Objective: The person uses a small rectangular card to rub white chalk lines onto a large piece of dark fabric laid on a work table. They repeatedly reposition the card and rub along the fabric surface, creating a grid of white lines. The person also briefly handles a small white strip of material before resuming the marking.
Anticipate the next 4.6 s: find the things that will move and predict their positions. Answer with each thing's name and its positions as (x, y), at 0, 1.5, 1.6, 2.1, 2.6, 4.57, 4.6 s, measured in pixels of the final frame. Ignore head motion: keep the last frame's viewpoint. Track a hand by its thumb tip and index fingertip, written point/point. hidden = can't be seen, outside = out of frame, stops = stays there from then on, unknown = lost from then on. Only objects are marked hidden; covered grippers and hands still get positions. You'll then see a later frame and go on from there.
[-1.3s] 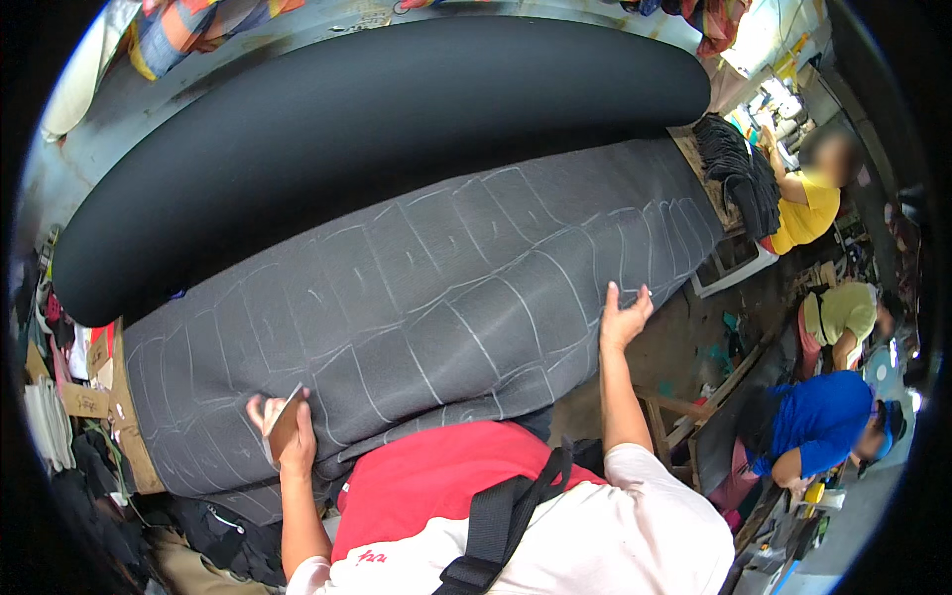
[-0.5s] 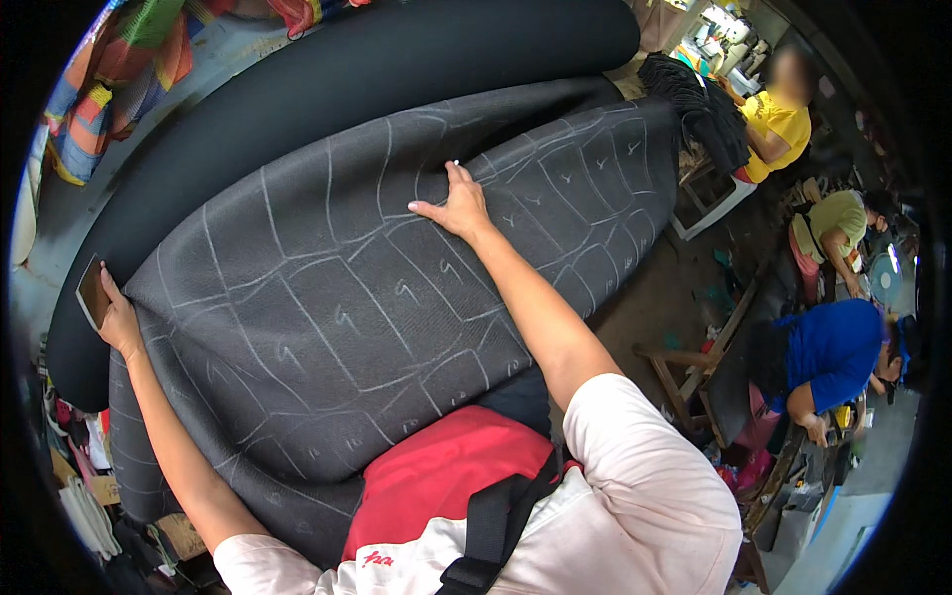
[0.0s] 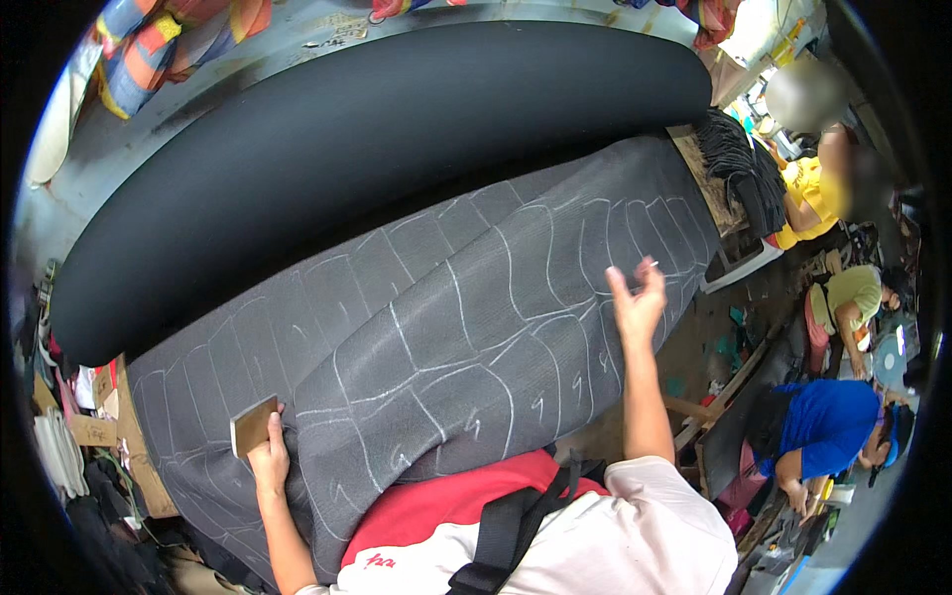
tan cardboard template: (254, 425) hidden hidden hidden hidden (177, 146) (177, 147)
dark gray chalk-marked fabric sheet: (431, 342) (420, 389) (424, 386) (425, 385) (420, 385) (439, 292) (439, 293)
large black fabric roll: (372, 134) (372, 134) (372, 134) (372, 134) (372, 134) (371, 89) (375, 88)
left hand: (269, 417)/(273, 411) (281, 532)/(289, 519) (279, 508)/(287, 495) (279, 485)/(287, 474) (297, 510)/(302, 500) (209, 130)/(212, 109) (207, 133)/(209, 113)
right hand: (604, 271)/(642, 257) (538, 296)/(531, 307) (516, 277)/(509, 289) (621, 336)/(605, 348) (567, 309)/(567, 308) (372, 314)/(399, 250) (377, 311)/(406, 247)

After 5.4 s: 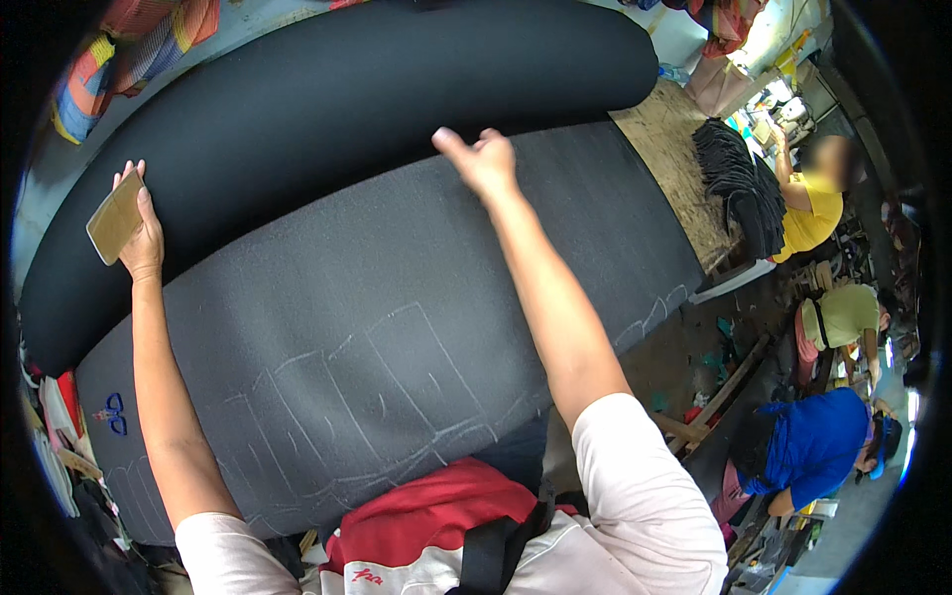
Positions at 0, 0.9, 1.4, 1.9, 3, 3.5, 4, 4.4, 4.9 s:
tan cardboard template: (115, 219) (509, 346) (503, 353) (499, 351) (494, 354) (504, 346) (519, 352) (505, 348) (479, 311)
small white chalk piece: hidden (533, 309) (569, 295) (488, 378) hidden hidden hidden (533, 369) (547, 332)
large black fabric roll: (327, 101) (263, 195) stops
left hand: (142, 185)/(140, 162) (478, 413)/(467, 374) (543, 436)/(534, 376) (536, 434)/(529, 380) (540, 441)/(529, 371) (536, 392)/(528, 351) (523, 340)/(507, 306) (531, 366)/(519, 336) (519, 368)/(502, 327)
right hand: (433, 143)/(480, 141) (518, 321)/(520, 301) (561, 298)/(556, 288) (500, 377)/(492, 372) (502, 324)/(504, 319) (548, 342)/(550, 342) (551, 355)/(552, 352) (538, 373)/(537, 368) (551, 334)/(549, 327)

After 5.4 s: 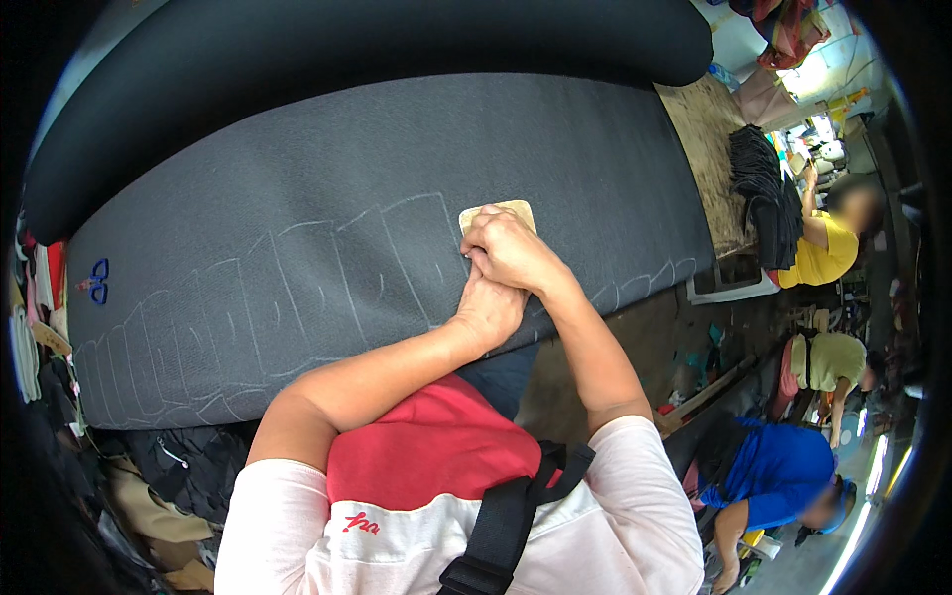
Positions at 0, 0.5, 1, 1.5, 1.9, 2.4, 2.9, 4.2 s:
tan cardboard template: (497, 214) (494, 223) (484, 180) (481, 172) (470, 190) (479, 166) (450, 143) (348, 186)
small white chalk piece: (560, 244) (559, 233) (558, 223) (457, 206) (491, 204) (530, 203) (450, 155) (566, 170)
left hand: (523, 294)/(525, 265) (527, 288)/(517, 247) (521, 245)/(504, 201) (523, 249)/(503, 222) (523, 246)/(505, 205) (522, 240)/(496, 180) (521, 232)/(490, 164) (244, 176)/(194, 167)
right hand: (473, 249)/(465, 243) (523, 204)/(520, 199) (563, 226)/(561, 218) (467, 200)/(461, 194) (467, 161)/(463, 158) (541, 195)/(539, 193) (461, 154)/(455, 148) (568, 171)/(569, 168)

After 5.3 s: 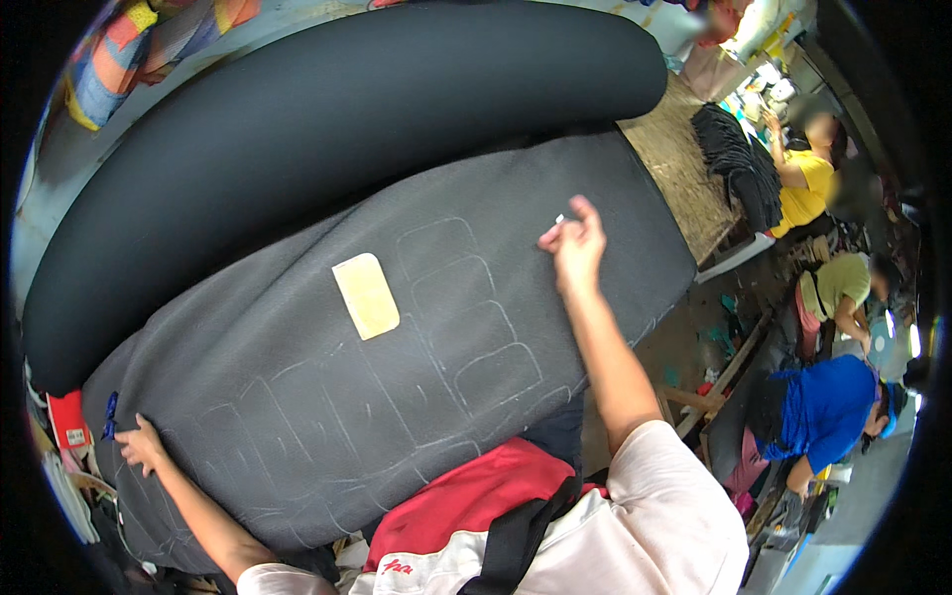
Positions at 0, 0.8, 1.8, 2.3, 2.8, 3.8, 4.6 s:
tan cardboard template: (366, 296) (366, 296) (569, 343) (569, 337) (575, 324) (574, 325) (583, 321)
small white chalk piece: (559, 220) (486, 246) hidden hidden (597, 302) (601, 285) (591, 293)
dark gray chalk-marked fabric sheet: (394, 354) (423, 336) stops
left hand: (133, 407)/(115, 432) (308, 270)/(268, 234) (529, 348)/(517, 336) (557, 373)/(561, 354) (569, 385)/(568, 346) (569, 385)/(570, 346) (565, 345)/(574, 331)
right hand: (562, 220)/(572, 201) (503, 226)/(490, 213) (571, 344)/(554, 306) (588, 348)/(565, 321) (599, 297)/(597, 292) (601, 291)/(601, 283) (597, 293)/(596, 290)

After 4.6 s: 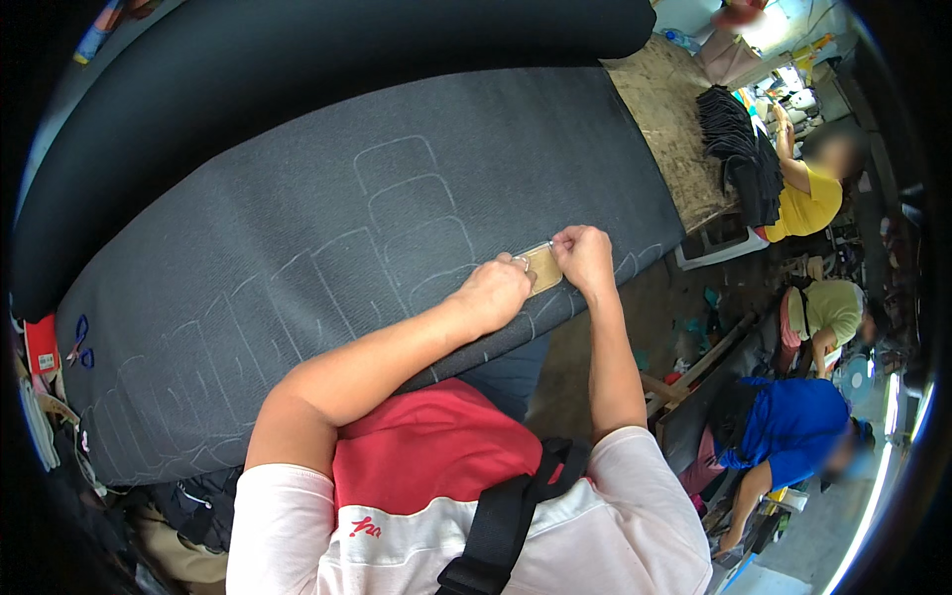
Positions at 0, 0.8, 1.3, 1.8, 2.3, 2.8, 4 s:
tan cardboard template: (537, 269) (527, 272) (507, 226) (498, 225) (498, 228) (503, 226) hidden
small white chalk piece: (552, 242) (576, 278) (565, 247) (514, 219) (509, 206) hidden hidden
left hand: (513, 291)/(526, 278) (510, 301)/(514, 272) (512, 277)/(519, 240) (537, 298)/(521, 250) (536, 299)/(518, 250) (535, 293)/(519, 242) unknown
right hand: (557, 243)/(558, 241) (577, 281)/(576, 274) (568, 247)/(568, 242) (516, 218)/(516, 216) (515, 197)/(523, 200) (537, 238)/(547, 241) (514, 161)/(521, 163)

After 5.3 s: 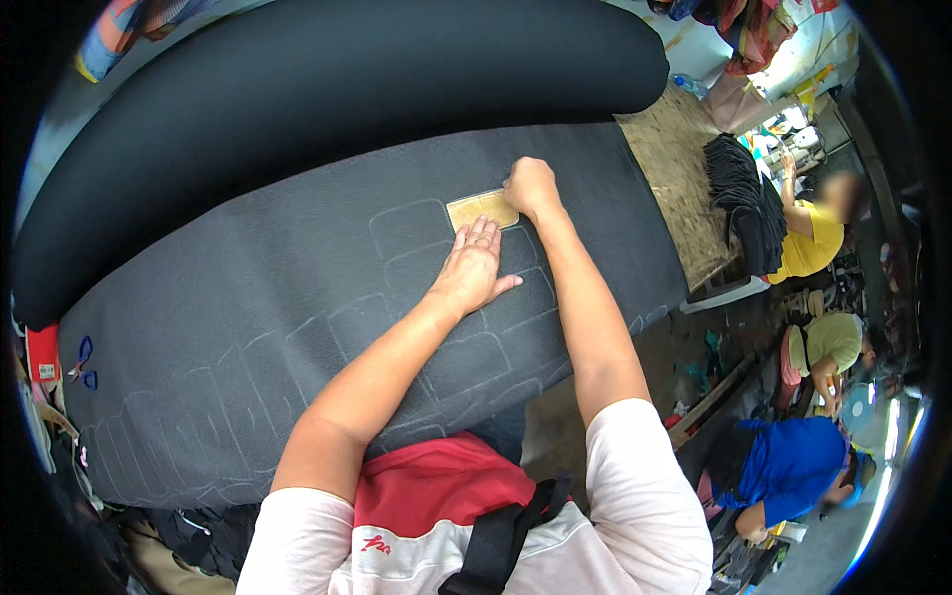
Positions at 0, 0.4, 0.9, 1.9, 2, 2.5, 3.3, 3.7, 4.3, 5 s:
tan cardboard template: (482, 211) (493, 209) (583, 261) (566, 316) (599, 305) (587, 307) (588, 308) (564, 272) (548, 277) (557, 238)
small white chalk piece: hidden (537, 234) (610, 269) (564, 306) (550, 309) (571, 333) (612, 381) (631, 322) (541, 266) (612, 281)
left hand: (514, 282)/(494, 228) (485, 219)/(468, 198) (592, 308)/(580, 317) (580, 393)/(586, 343) (576, 395)/(585, 345) (590, 379)/(595, 327) (596, 353)/(603, 316) (586, 337)/(573, 291) (588, 337)/(576, 297) (586, 310)/(565, 257)
right hand: (509, 184)/(514, 181) (537, 236)/(540, 241) (610, 269)/(606, 272) (568, 307)/(574, 305) (557, 308)/(564, 307) (604, 290)/(613, 290) (619, 377)/(615, 378) (633, 321)/(632, 314) (553, 261)/(549, 257) (615, 280)/(615, 277)

